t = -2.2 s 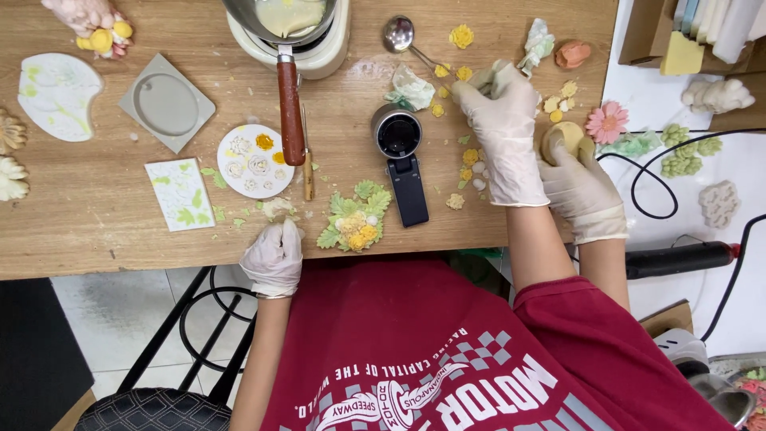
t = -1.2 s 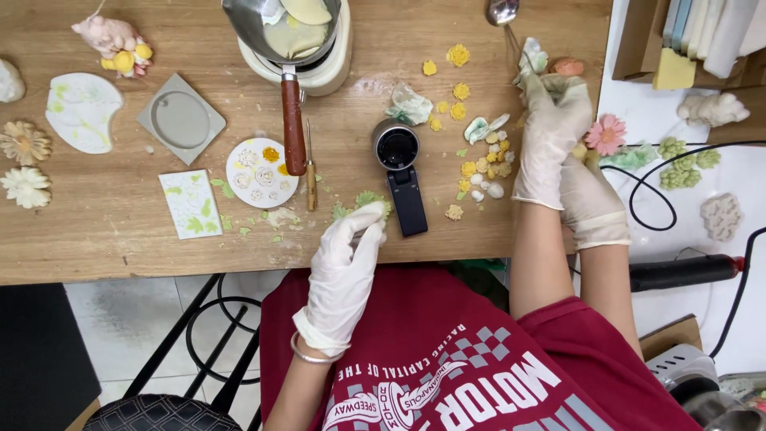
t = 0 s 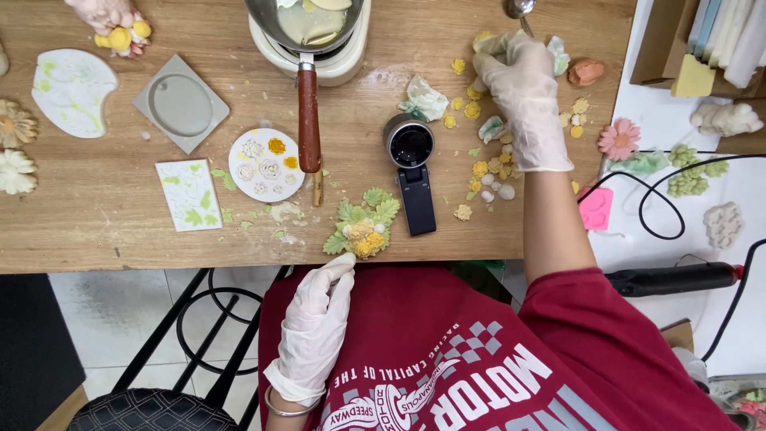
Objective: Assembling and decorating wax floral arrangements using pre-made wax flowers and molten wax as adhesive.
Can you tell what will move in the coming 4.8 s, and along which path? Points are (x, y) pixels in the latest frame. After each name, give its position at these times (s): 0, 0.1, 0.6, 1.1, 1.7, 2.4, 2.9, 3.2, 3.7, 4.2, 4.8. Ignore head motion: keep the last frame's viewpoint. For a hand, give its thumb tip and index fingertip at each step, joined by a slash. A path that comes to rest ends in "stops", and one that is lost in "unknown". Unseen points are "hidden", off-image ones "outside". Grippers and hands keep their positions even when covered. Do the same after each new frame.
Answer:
black handheld fan: (412, 165) (412, 165) (412, 166) (541, 259) (601, 254) (663, 34) (649, 54) (630, 70) (648, 88) (629, 103) (588, 134)
yellow wax rose: (483, 41) (487, 45) (487, 45) (487, 45) (487, 45) (487, 45) (472, 80) (473, 69) stops
left hand: (350, 279)/(348, 265) (347, 278)/(345, 264) (354, 278)/(354, 267) (374, 280)/(379, 260) (344, 279)/(351, 262) (500, 51)/(520, 25) (473, 67)/(492, 50) (480, 76)/(491, 64) (496, 95)/(510, 65) (464, 132)/(470, 115) (338, 224)/(334, 208)
right hand: (476, 55)/(480, 53) (499, 65)/(499, 68) (397, 195)/(417, 178) (497, 247)/(486, 219) (540, 234)/(563, 226) (588, 86)/(634, 38) (591, 95)/(615, 50) (582, 106)/(601, 64) (585, 116)/(621, 70) (569, 130)/(604, 96) (528, 153)/(574, 129)

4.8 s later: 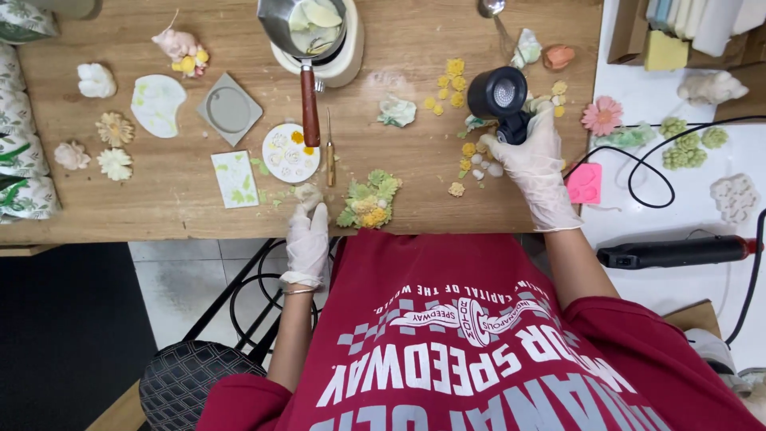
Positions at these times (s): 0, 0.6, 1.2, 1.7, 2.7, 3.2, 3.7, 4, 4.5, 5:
black handheld fan: (504, 108) (461, 101) (459, 106) (457, 104) (465, 112) (479, 102) (481, 123) (531, 92) (534, 123) (494, 108)
white rectangular wax tablet: (716, 26) (716, 26) (716, 26) (716, 26) (716, 26) (716, 26) (741, 2) outside (291, 268) (271, 261)
left hand: (326, 207)/(323, 195) (300, 209)/(312, 208) (306, 221)/(317, 217) (282, 203)/(306, 225) (286, 203)/(306, 227) (661, 122)/(677, 83) (726, 37)/outside (731, 91)/outside (294, 279)/(285, 280) (281, 272)/(273, 271)
right hand: (482, 136)/(521, 112) (433, 128)/(481, 111) (438, 139)/(477, 112) (438, 130)/(478, 111) (453, 144)/(493, 114) (491, 148)/(511, 126) (519, 148)/(544, 124) (531, 134)/(555, 110) (500, 154)/(544, 131) (470, 143)/(508, 118)

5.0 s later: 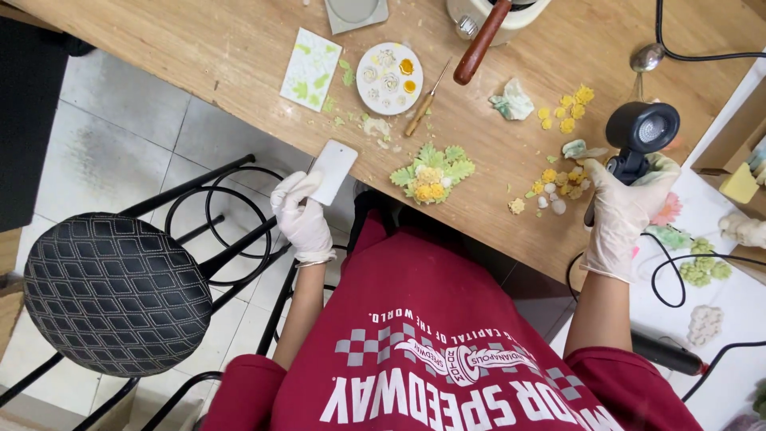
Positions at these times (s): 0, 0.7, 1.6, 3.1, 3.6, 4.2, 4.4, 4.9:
black handheld fan: (636, 144) (633, 119) (622, 115) (626, 109) stops
white rectangular wax tablet: (330, 172) (356, 154) stops
wax arrangement of yellow flowers and green leaves: (431, 176) (431, 176) (436, 164) (427, 172) (424, 178) (413, 181) (414, 178) (405, 192)
left hand: (323, 190)/(320, 183) (336, 207)/(314, 188) (423, 156)/(404, 120) (391, 189)/(371, 180) (405, 206)/(405, 202) (391, 203)/(385, 197) (394, 195)/(388, 190) (389, 191)/(389, 189)
right hand: (589, 163)/(640, 160) (583, 141)/(639, 131) (572, 139)/(629, 125) (579, 132)/(635, 118) stops

